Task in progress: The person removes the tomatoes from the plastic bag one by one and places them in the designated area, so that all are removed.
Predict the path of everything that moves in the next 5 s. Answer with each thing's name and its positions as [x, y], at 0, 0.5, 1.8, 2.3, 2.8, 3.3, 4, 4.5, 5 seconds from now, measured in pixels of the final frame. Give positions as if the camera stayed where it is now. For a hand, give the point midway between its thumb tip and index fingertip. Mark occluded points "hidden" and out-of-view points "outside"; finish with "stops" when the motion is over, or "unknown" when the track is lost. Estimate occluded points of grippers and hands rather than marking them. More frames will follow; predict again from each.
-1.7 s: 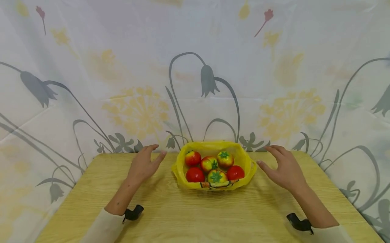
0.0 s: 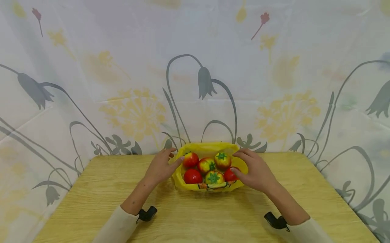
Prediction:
red tomato: [230, 175] [230, 175] [231, 175] [230, 175] [232, 173] [232, 168] [238, 159] [245, 154] [251, 151]
right hand: [233, 162] [227, 165] [229, 177] [229, 175] [229, 174] [230, 168] [237, 159] [243, 154] [249, 151]

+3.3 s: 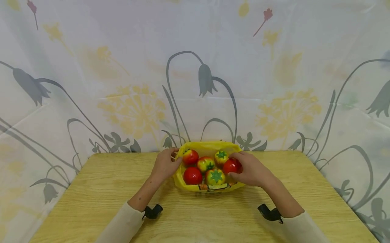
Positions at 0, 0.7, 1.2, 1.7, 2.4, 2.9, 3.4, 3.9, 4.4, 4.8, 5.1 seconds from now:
red tomato: [232, 167] [239, 158] [245, 153] [252, 150] [258, 148] [260, 148] [260, 152] [261, 154] [259, 156] stops
right hand: [230, 166] [237, 158] [243, 153] [250, 150] [256, 147] [259, 148] [259, 151] [260, 152] stops

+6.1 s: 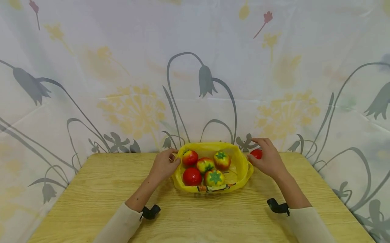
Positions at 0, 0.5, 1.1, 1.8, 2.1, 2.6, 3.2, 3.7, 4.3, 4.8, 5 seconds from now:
yellow-red tomato with green stem: [222, 160] [222, 160] [222, 160] [222, 160] [222, 160] [222, 159] [222, 160] [223, 160] [228, 156] [233, 152] [238, 151]
right hand: [251, 147] [241, 149] [230, 155] [224, 158] [223, 159] [223, 163] [223, 163] [223, 161] [228, 157] [234, 152] [238, 151]

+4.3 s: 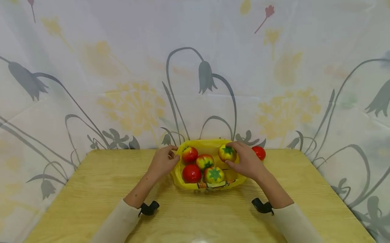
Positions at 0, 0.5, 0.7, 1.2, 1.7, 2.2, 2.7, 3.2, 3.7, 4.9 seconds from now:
yellow-red tomato with green stem: [227, 153] [233, 149] [237, 148] [246, 144] [254, 143] [262, 143] [269, 144] [274, 147] [276, 150] [275, 153]
right hand: [227, 154] [233, 150] [238, 148] [246, 144] [255, 143] [262, 143] [269, 143] [273, 145] [275, 148] [274, 151]

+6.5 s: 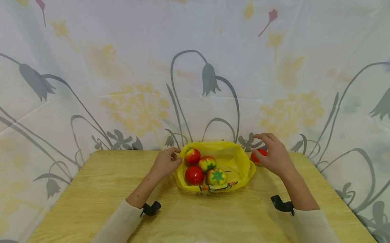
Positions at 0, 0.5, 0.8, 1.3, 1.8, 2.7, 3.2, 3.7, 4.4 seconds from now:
mostly yellow tomato with green stem: [216, 178] [216, 178] [216, 178] [216, 178] [216, 178] [216, 178] [217, 177] [219, 173] [228, 165]
right hand: [253, 144] [240, 149] [233, 153] [223, 160] [215, 170] [212, 177] [214, 177] [216, 173] [223, 165]

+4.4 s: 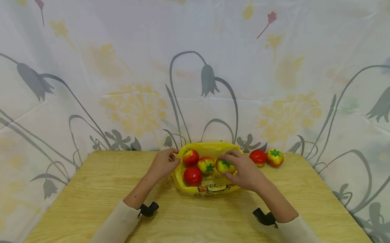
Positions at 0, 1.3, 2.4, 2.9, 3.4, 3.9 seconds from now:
mostly yellow tomato with green stem: [226, 165] [248, 151] [263, 147] [271, 146] [277, 147] [281, 147]
right hand: [221, 166] [244, 151] [259, 146] [268, 145] [273, 144] [278, 143]

